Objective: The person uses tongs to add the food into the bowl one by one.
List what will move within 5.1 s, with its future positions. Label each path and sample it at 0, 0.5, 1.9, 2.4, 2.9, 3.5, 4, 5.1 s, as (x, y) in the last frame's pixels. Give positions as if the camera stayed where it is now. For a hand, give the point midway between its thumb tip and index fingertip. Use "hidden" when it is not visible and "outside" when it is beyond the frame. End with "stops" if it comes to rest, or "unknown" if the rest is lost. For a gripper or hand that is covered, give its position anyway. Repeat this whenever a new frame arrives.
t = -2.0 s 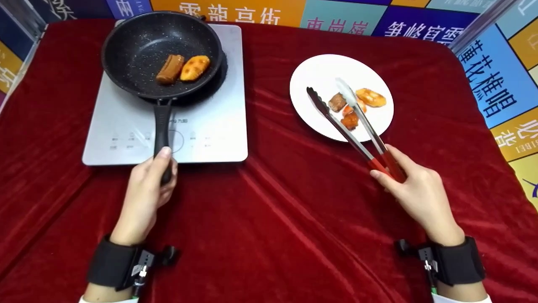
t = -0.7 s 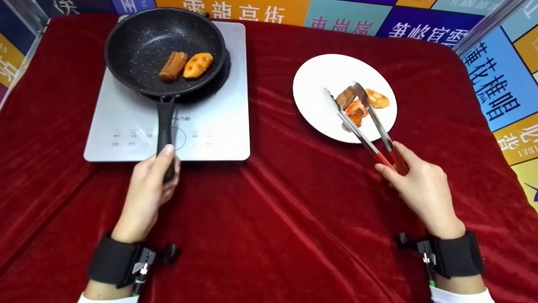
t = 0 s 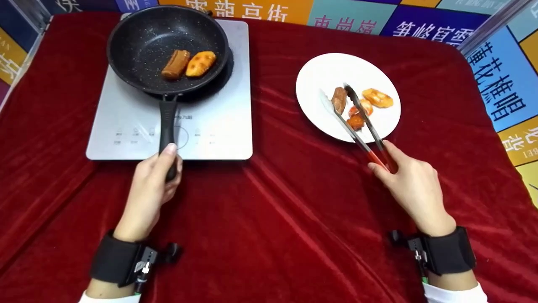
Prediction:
metal tongs with red handles: (364, 137) (363, 143) (357, 137) (353, 138) (361, 138) (360, 135) (355, 122) (299, 80)
brown pork rib piece: (339, 100) (335, 106) (320, 99) (318, 97) (329, 89) (329, 84) (324, 70) (266, 16)
right hand: (380, 149) (380, 156) (373, 155) (368, 156) (378, 152) (380, 153) (372, 146) (315, 105)

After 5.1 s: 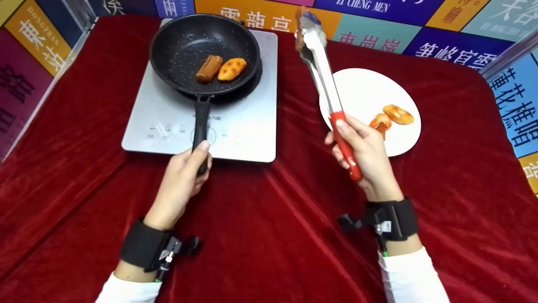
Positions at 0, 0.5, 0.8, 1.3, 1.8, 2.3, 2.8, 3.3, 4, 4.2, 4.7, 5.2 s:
metal tongs with red handles: (328, 91) (300, 79) (290, 82) (284, 83) (277, 88) (271, 91) (270, 92) (269, 92) (267, 94) (266, 95) (265, 97) (264, 101)
brown pork rib piece: (301, 29) (273, 17) (260, 21) (253, 25) (244, 32) (235, 33) (232, 31) (231, 34) (228, 50) stops
right hand: (341, 116) (313, 104) (304, 103) (299, 105) (292, 107) (286, 108) (287, 111) (288, 111) (287, 113) (287, 114) (286, 116) (288, 121)

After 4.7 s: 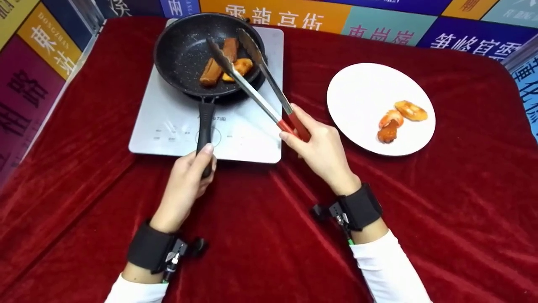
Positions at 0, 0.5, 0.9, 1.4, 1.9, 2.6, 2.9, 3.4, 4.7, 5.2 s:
metal tongs with red handles: (269, 98) (268, 101) (285, 108) (323, 118) (356, 131) (397, 146) (409, 156) (418, 167) (423, 176) (431, 172)
orange-brown chicken drumstick: (388, 132) (388, 132) (388, 132) (388, 132) (388, 132) (388, 132) (388, 132) (388, 132) (397, 134) (404, 133)
right hand: (291, 116) (293, 122) (312, 128) (348, 138) (381, 152) (419, 170) (427, 178) (438, 185) (441, 192) (448, 188)

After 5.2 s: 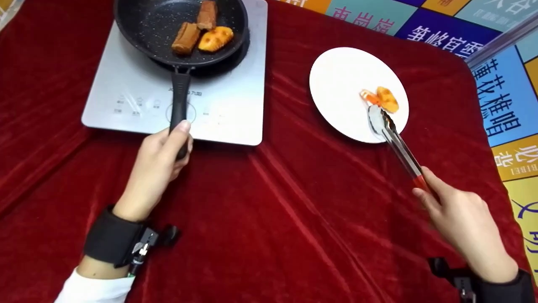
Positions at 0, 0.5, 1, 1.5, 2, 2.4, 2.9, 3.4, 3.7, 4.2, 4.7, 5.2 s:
metal tongs with red handles: (407, 160) (409, 165) (399, 162) (400, 157) (394, 145) (385, 128) (364, 106) (330, 92) (308, 83) (267, 77) (239, 73) (225, 78)
orange-brown chicken drumstick: (383, 120) (370, 117) (362, 115) (362, 109) (355, 94) (353, 72) (333, 46) (295, 28) (268, 18) (218, 8) outside (166, 10)
right hand: (421, 175) (428, 177) (420, 179) (421, 175) (412, 162) (401, 147) (380, 128) (347, 114) (326, 104) (287, 97) (260, 92) (245, 95)

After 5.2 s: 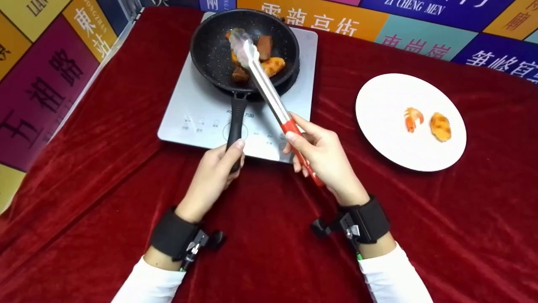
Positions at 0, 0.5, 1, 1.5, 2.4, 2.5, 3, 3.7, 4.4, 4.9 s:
metal tongs with red handles: (277, 104) (272, 107) (266, 110) (268, 110) (294, 106) (299, 104) (317, 102) (355, 117) (382, 129) (407, 138)
orange-brown chicken drumstick: (235, 51) (228, 72) (231, 75) stops
right hand: (293, 119) (291, 124) (287, 125) (289, 125) (315, 124) (320, 124) (333, 127) (367, 142) (395, 151) (417, 160)

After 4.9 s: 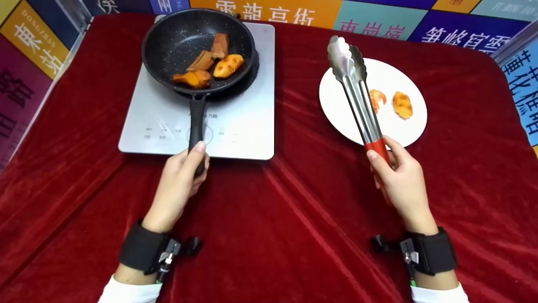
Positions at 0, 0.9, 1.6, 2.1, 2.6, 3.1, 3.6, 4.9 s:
metal tongs with red handles: (366, 120) (400, 128) (398, 136) stops
orange and white shrimp: (377, 99) (377, 99) (377, 99) (377, 99) (377, 99) (387, 100) (391, 101) (377, 103)
right hand: (378, 140) (410, 148) (408, 152) (409, 154) (406, 154) (403, 157) (401, 158) (404, 154)

